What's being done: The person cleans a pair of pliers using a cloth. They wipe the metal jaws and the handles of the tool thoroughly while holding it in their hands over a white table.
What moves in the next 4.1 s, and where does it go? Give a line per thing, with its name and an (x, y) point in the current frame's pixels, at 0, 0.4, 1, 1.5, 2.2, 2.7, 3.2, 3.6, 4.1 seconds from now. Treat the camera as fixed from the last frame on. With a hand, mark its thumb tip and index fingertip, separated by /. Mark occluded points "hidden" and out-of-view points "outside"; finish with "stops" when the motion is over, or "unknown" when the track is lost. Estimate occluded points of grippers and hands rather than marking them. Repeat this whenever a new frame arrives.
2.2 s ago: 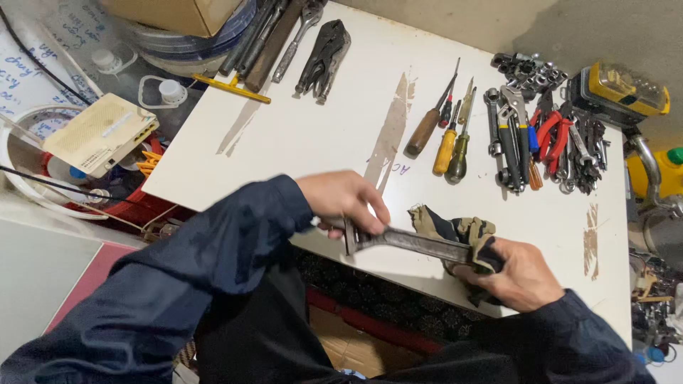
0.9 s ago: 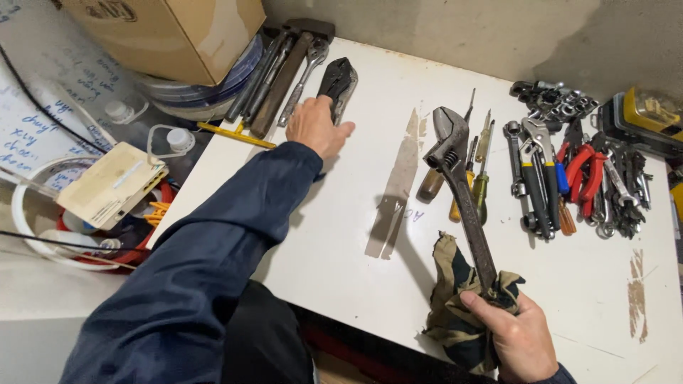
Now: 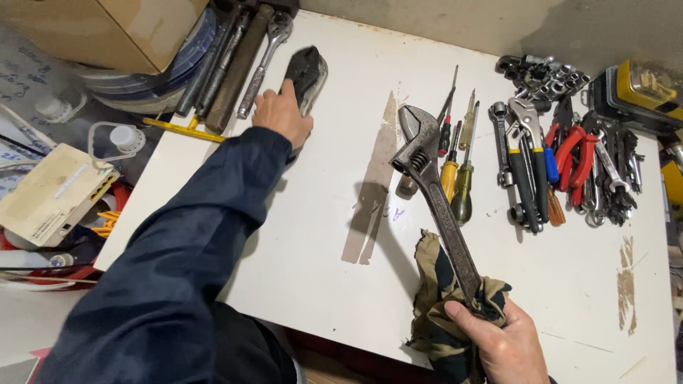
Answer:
large adjustable wrench: (442, 210) (437, 214) (414, 212) (330, 110) (288, 80) stops
black and silver locking pliers: (299, 98) (284, 152) (280, 160) stops
khaki and black cloth: (448, 309) (449, 314) (447, 319) (438, 295) (438, 290) stops
left hand: (308, 118)/(287, 92) (296, 180)/(274, 152) (443, 251)/(445, 256) (330, 135)/(331, 147) (305, 81)/(294, 100) (302, 83)/(284, 85) (285, 94)/(268, 100) (287, 94)/(275, 96) (289, 98)/(272, 101)
right hand: (449, 305)/(448, 293) (447, 301)/(447, 293) (421, 298)/(424, 297) (399, 317)/(428, 298) (395, 316)/(430, 297) (393, 318)/(427, 295) (392, 317)/(431, 300) stops

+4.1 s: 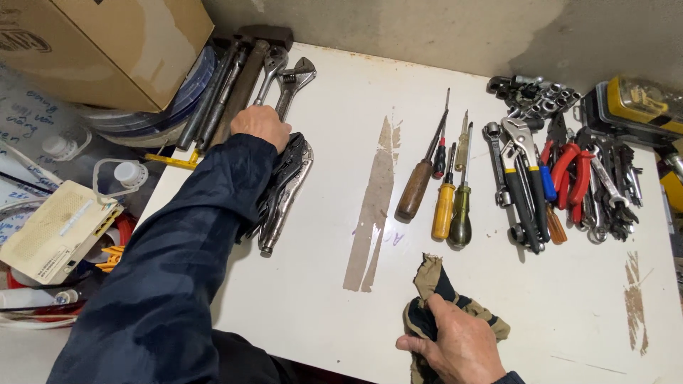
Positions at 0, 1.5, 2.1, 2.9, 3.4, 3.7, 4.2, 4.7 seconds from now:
large adjustable wrench: (282, 106) (274, 122) stops
khaki and black cloth: (442, 309) (442, 312) (447, 320) (486, 306) (483, 301) (485, 300) (482, 301) (462, 302)
left hand: (285, 126)/(269, 129) (291, 201)/(295, 186) (317, 241)/(326, 239) (404, 313)/(380, 324) unknown
right hand: (397, 343)/(435, 324) (398, 336)/(433, 315) outside/(426, 313) (447, 331)/(477, 283) (449, 323)/(467, 285) (449, 326)/(466, 286) (452, 337)/(469, 285) (449, 328)/(460, 288)

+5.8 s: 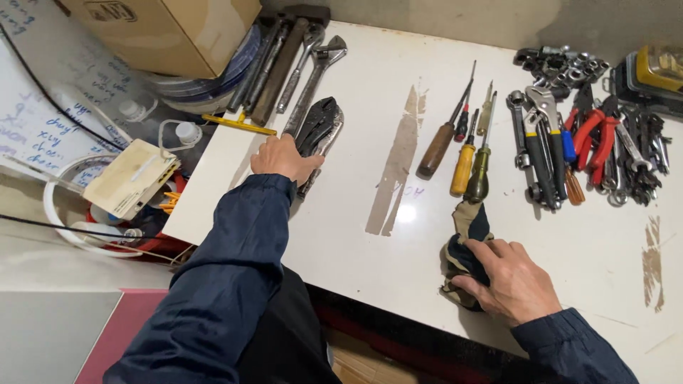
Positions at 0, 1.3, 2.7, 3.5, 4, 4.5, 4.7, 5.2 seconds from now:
khaki and black cloth: (470, 254) (467, 254) (477, 252) (473, 254) (487, 266) stops
left hand: (322, 158)/(290, 149) (387, 156)/(373, 174) (325, 149)/(292, 134) (319, 150)/(291, 140) (324, 150)/(295, 140) (347, 144)/(322, 127) (350, 146)/(328, 128) (356, 154)/(337, 137)
right hand: (457, 280)/(466, 243) (458, 289)/(469, 246) (466, 285)/(474, 250) (465, 285)/(475, 248) (551, 204)/(578, 200) (529, 186)/(562, 183) (534, 186)/(560, 181) (539, 180)/(564, 178)

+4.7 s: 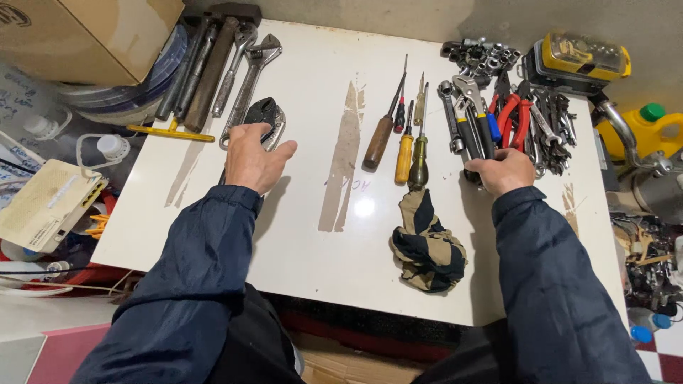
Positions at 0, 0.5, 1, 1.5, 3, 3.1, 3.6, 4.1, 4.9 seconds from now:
khaki and black cloth: (426, 245) (426, 245) (426, 245) (426, 245) (377, 219) (369, 209) (367, 206) (388, 188) (371, 192)
groove-joint pliers with black and yellow handles: (473, 126) (474, 127) (473, 115) (356, 176) (338, 224) (337, 231) (342, 221) (356, 219) (363, 228)
left hand: (292, 145)/(267, 129) (298, 153)/(277, 138) (322, 154)/(309, 147) (386, 200)/(381, 199) (364, 218)/(371, 222) (365, 226)/(371, 231) (367, 230)/(371, 235) (376, 228)/(380, 233) (384, 245)/(385, 242)
right hand: (467, 168)/(489, 161) (470, 162)/(491, 158) (473, 148)/(475, 154) (369, 239)/(382, 210) (389, 224)/(392, 195) (381, 213)/(381, 189) (375, 214)/(367, 198) (381, 207)/(382, 197) (383, 202)/(378, 175)

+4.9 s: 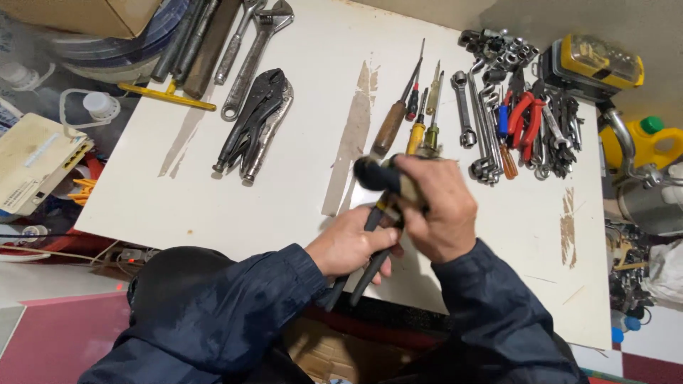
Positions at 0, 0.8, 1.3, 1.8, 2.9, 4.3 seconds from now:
khaki and black cloth: (393, 181) (397, 168) (423, 149) (384, 184) stops
left hand: (397, 237)/(396, 233) (398, 227)/(396, 229) (400, 231)/(399, 228) (394, 223)/(390, 219) (388, 226)/(391, 230) (386, 232)/(392, 234)
right hand: (401, 192)/(401, 164) (410, 187)/(404, 157) (435, 164)/(438, 141) (404, 189)/(398, 165) (405, 199)/(397, 184) (403, 202)/(395, 192)

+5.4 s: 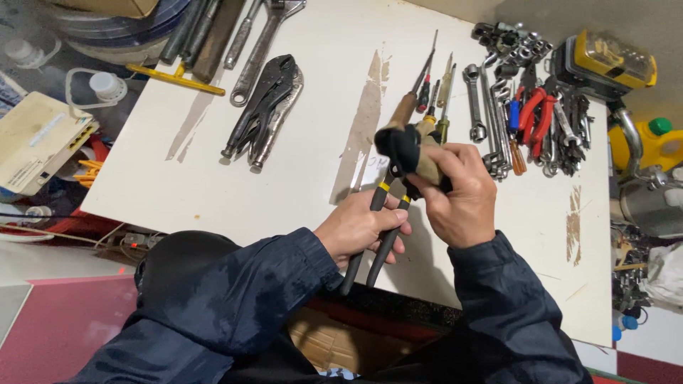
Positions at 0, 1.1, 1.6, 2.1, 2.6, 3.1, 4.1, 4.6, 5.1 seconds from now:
khaki and black cloth: (411, 156) (411, 156) (407, 157) (436, 136) (426, 155) (470, 156) (478, 152) (424, 162) (447, 163)
groove-joint pliers with black and yellow handles: (394, 196) (396, 203) (391, 200) (403, 218) (403, 215) (410, 225) (401, 214) (399, 211) (378, 190)
left hand: (405, 212)/(401, 211) (407, 221)/(407, 221) (403, 217)/(406, 220) (408, 235)/(409, 234) (405, 231)/(409, 232) (403, 243)/(399, 243) (406, 235)/(407, 231) (408, 233)/(406, 228) (393, 199)/(391, 194)
right hand: (409, 176)/(418, 156) (418, 175)/(414, 164) (411, 180)/(411, 167) (449, 155)/(452, 139) (430, 165)/(439, 142) (487, 133)/(491, 122) (480, 141)/(490, 123) (433, 172)/(435, 143) (462, 157)/(461, 146)

